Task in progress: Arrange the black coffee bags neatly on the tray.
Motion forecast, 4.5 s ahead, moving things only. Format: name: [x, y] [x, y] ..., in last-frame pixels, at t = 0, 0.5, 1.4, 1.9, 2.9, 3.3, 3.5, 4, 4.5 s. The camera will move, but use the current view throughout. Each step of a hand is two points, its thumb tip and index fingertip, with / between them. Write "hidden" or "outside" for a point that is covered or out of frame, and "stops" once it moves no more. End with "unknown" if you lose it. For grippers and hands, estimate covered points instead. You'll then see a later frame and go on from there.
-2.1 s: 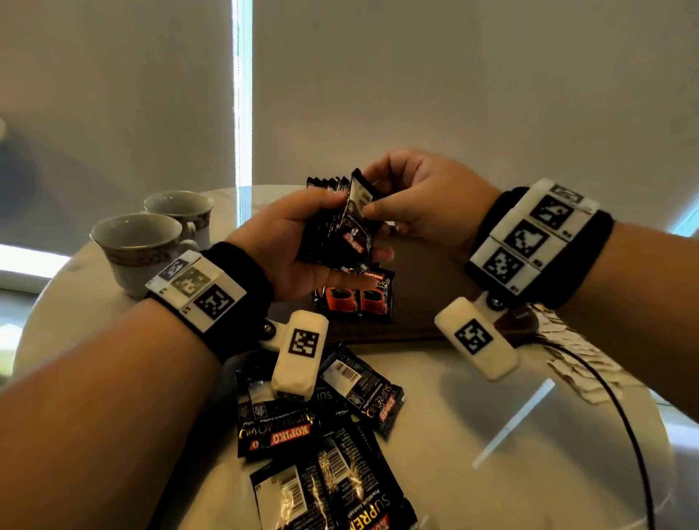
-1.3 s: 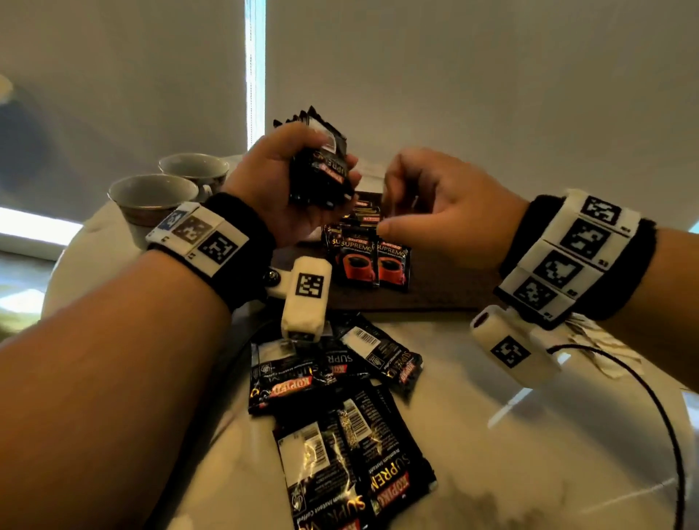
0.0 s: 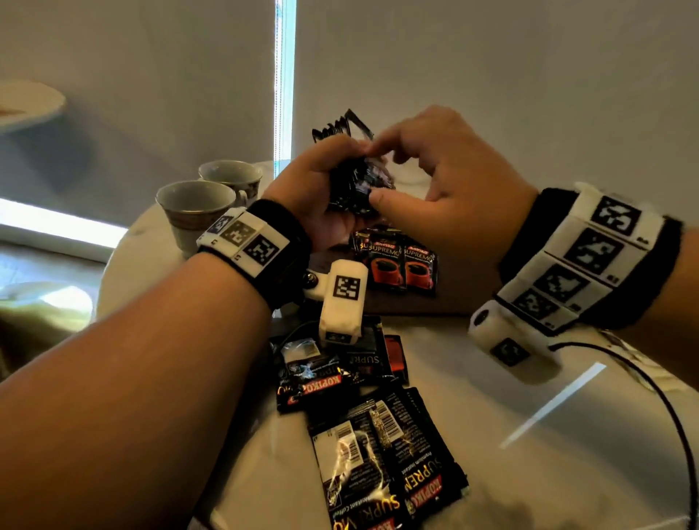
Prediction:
stack of black coffee bags: [349, 169] [343, 167] [345, 170] [365, 163] [327, 154] [312, 161] [315, 164] [315, 159] [301, 140]
black Kopiko coffee bag: [364, 164] [349, 164] [355, 161] [385, 149] [351, 133] [338, 126] [347, 119] [352, 138] [333, 113]
small pile of black coffee bags: [386, 461] [370, 483] [454, 362] [446, 343] stops
left hand: [368, 153]/[381, 162] [354, 152]/[359, 162] [353, 151]/[362, 161] [379, 138]/[395, 159] [325, 126]/[366, 136] [313, 133]/[345, 136] [317, 140]/[341, 140] [338, 151]/[354, 149] [316, 117]/[332, 129]
right hand: [373, 183]/[363, 155] [376, 494]/[377, 459] [465, 388]/[407, 339] [381, 225]/[397, 142] [337, 198]/[344, 140] [336, 174]/[326, 135] [347, 143]/[331, 142] [350, 136]/[358, 125] [325, 160]/[335, 116]

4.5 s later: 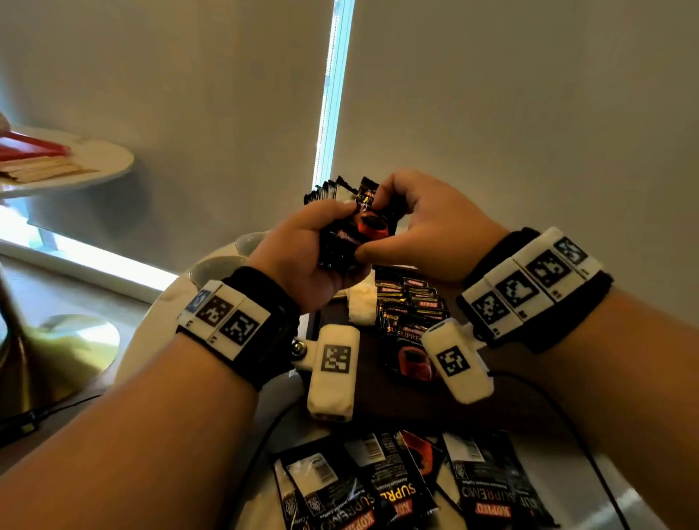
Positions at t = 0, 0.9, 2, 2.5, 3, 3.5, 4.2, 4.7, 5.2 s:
stack of black coffee bags: [335, 227] [309, 208] [330, 230] [320, 239] [332, 234] [332, 236] [308, 214] [309, 215] [318, 218]
black Kopiko coffee bag: [370, 215] [332, 301] stops
black Kopiko coffee bag: hidden hidden [333, 218] [361, 211] [360, 226] [363, 233] [357, 294] [352, 303] [357, 312]
left hand: [353, 209]/[367, 217] [314, 195]/[324, 200] [333, 214]/[345, 213] [331, 221]/[336, 223] [355, 225]/[363, 226] [350, 217]/[353, 221] [317, 206]/[330, 202] [315, 206]/[328, 200] [329, 210]/[338, 211]
right hand: [358, 253]/[371, 210] [341, 325]/[334, 295] [350, 256]/[325, 198] [381, 193]/[379, 218] [367, 207]/[375, 220] [360, 265]/[366, 234] [359, 321]/[359, 285] [357, 333]/[357, 298] [353, 291]/[356, 241]

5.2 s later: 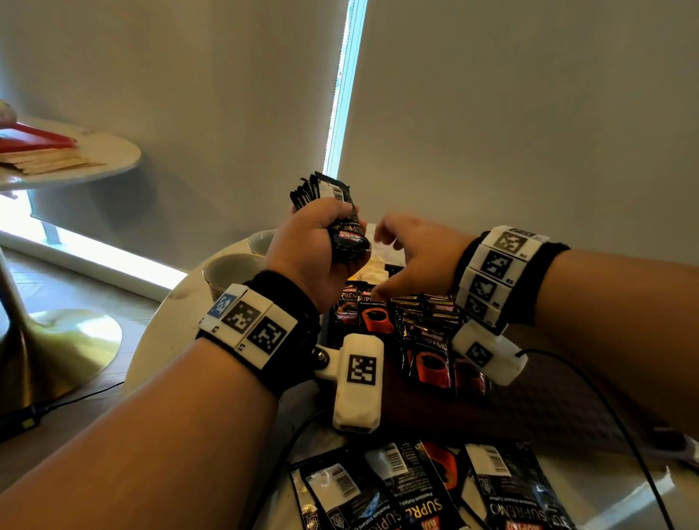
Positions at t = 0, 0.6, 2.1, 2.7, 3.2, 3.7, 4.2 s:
stack of black coffee bags: [336, 216] [354, 232] [353, 241] [325, 207] [334, 208] [337, 210] [348, 223]
black Kopiko coffee bag: hidden [371, 225] [387, 235] [385, 288] [350, 308] [350, 310] [351, 322]
left hand: [348, 208]/[357, 210] [357, 195]/[381, 207] [373, 233]/[384, 235] [333, 192]/[347, 201] [343, 196]/[349, 202] [345, 199]/[353, 206] [355, 206]/[364, 217]
right hand: [369, 293]/[373, 241] [380, 253]/[360, 196] [389, 275]/[394, 239] [386, 326]/[386, 282] [355, 349]/[352, 310] [349, 337]/[350, 307] [381, 302]/[381, 276]

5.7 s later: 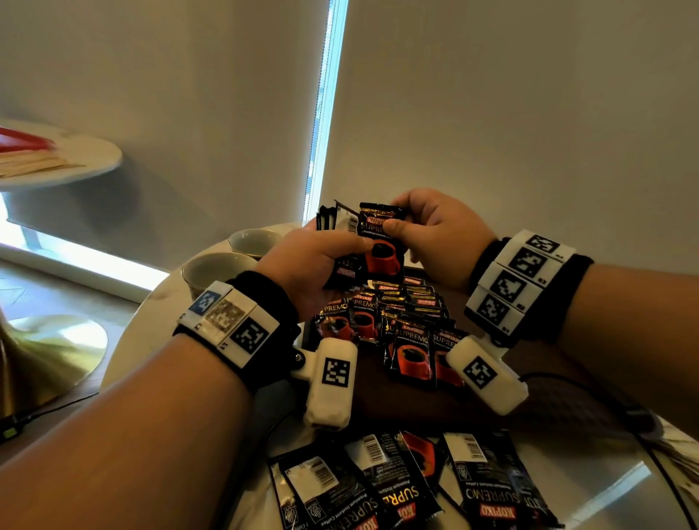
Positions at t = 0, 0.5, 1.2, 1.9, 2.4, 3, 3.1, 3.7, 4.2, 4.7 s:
stack of black coffee bags: [340, 246] [340, 247] [318, 227] [315, 226] [316, 226] [326, 230] [331, 233] [324, 237] [327, 230] [331, 235]
black Kopiko coffee bag: [381, 239] [379, 244] [365, 312] stops
black Kopiko coffee bag: hidden hidden hidden hidden hidden [330, 224] [336, 225] [374, 221] [364, 226] [372, 235]
left hand: [371, 246]/[370, 242] [360, 249]/[361, 248] [326, 186]/[319, 202] [322, 183]/[316, 199] [323, 183]/[320, 199] [316, 213]/[334, 212] [322, 216]/[338, 215] [356, 200]/[345, 213] [351, 220]/[340, 217] [356, 231]/[350, 227]
right hand: [384, 222]/[382, 216] [370, 286]/[378, 244] [368, 342]/[359, 296] [346, 347]/[353, 311] [345, 345]/[347, 299] [344, 269]/[350, 194] [344, 259]/[343, 212] [399, 193]/[391, 210] [360, 264]/[383, 228] [361, 266]/[379, 231]

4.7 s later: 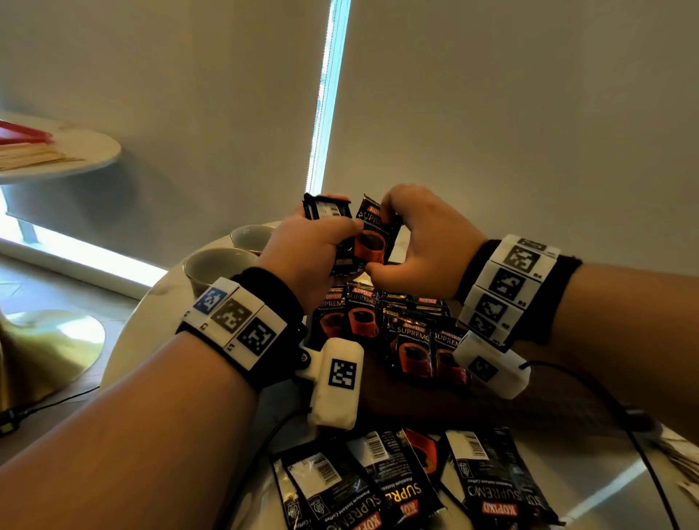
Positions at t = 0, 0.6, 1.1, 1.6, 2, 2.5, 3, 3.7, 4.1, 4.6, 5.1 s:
stack of black coffee bags: [333, 232] [317, 214] [309, 217] [315, 222] [315, 224] [313, 225] [311, 222] [311, 222] [313, 225] [333, 241] [337, 233]
black Kopiko coffee bag: [375, 233] [361, 301] [339, 310] [338, 322] [346, 336] [341, 320] [331, 316] [329, 310] [331, 318] stops
black Kopiko coffee bag: hidden hidden hidden hidden hidden hidden hidden hidden hidden [362, 231] [373, 241]
left hand: [358, 228]/[353, 224] [338, 199]/[324, 180] [328, 203]/[316, 187] [338, 204]/[330, 202] [327, 199]/[335, 201] [322, 198]/[330, 199] [320, 194]/[330, 197] [320, 195]/[328, 198] [317, 198]/[334, 206] [344, 218]/[356, 223] [361, 245]/[363, 209]
right hand: [364, 264]/[382, 229] [357, 326]/[356, 281] [332, 346]/[332, 300] [337, 338]/[337, 290] [362, 349]/[362, 298] [341, 334]/[324, 300] [339, 329]/[344, 289] [326, 314]/[328, 292] [352, 277]/[349, 256] [374, 239]/[355, 222] [388, 210]/[373, 222]

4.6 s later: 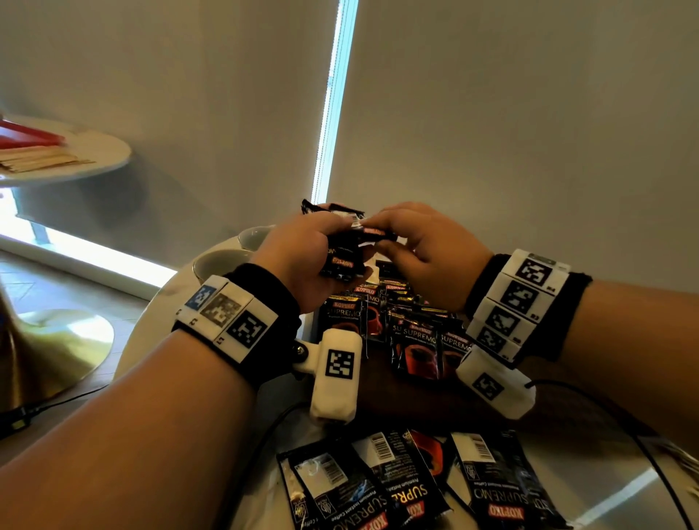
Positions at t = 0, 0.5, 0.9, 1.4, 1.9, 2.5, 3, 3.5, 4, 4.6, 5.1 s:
stack of black coffee bags: [340, 243] [344, 235] [337, 240] [320, 227] [317, 229] [335, 236] [332, 252] [344, 252] [339, 253] [329, 234] [322, 226]
black Kopiko coffee bag: [369, 233] [380, 243] [372, 238] [379, 301] [371, 330] [369, 331] [369, 331] [369, 331] [369, 331] [369, 331] hidden
black Kopiko coffee bag: hidden hidden hidden hidden hidden [339, 234] [369, 229] [382, 241] [374, 239] [385, 257] [360, 328]
left hand: [351, 220]/[363, 225] [368, 247]/[370, 211] [364, 241]/[360, 211] [337, 187]/[327, 199] [330, 190]/[323, 200] [327, 225]/[344, 206] [352, 221]/[355, 228] [374, 237]/[377, 227] [365, 235]/[366, 231] [345, 201]/[354, 209] [331, 201]/[358, 195]
right hand: [381, 241]/[361, 224] [394, 212]/[380, 224] [372, 281]/[381, 241] [388, 333]/[377, 281] [377, 363]/[360, 307] [362, 306]/[371, 252] [381, 233]/[377, 241] [403, 205]/[408, 247] [371, 279]/[394, 219] [384, 290]/[390, 249] [356, 353]/[347, 301]

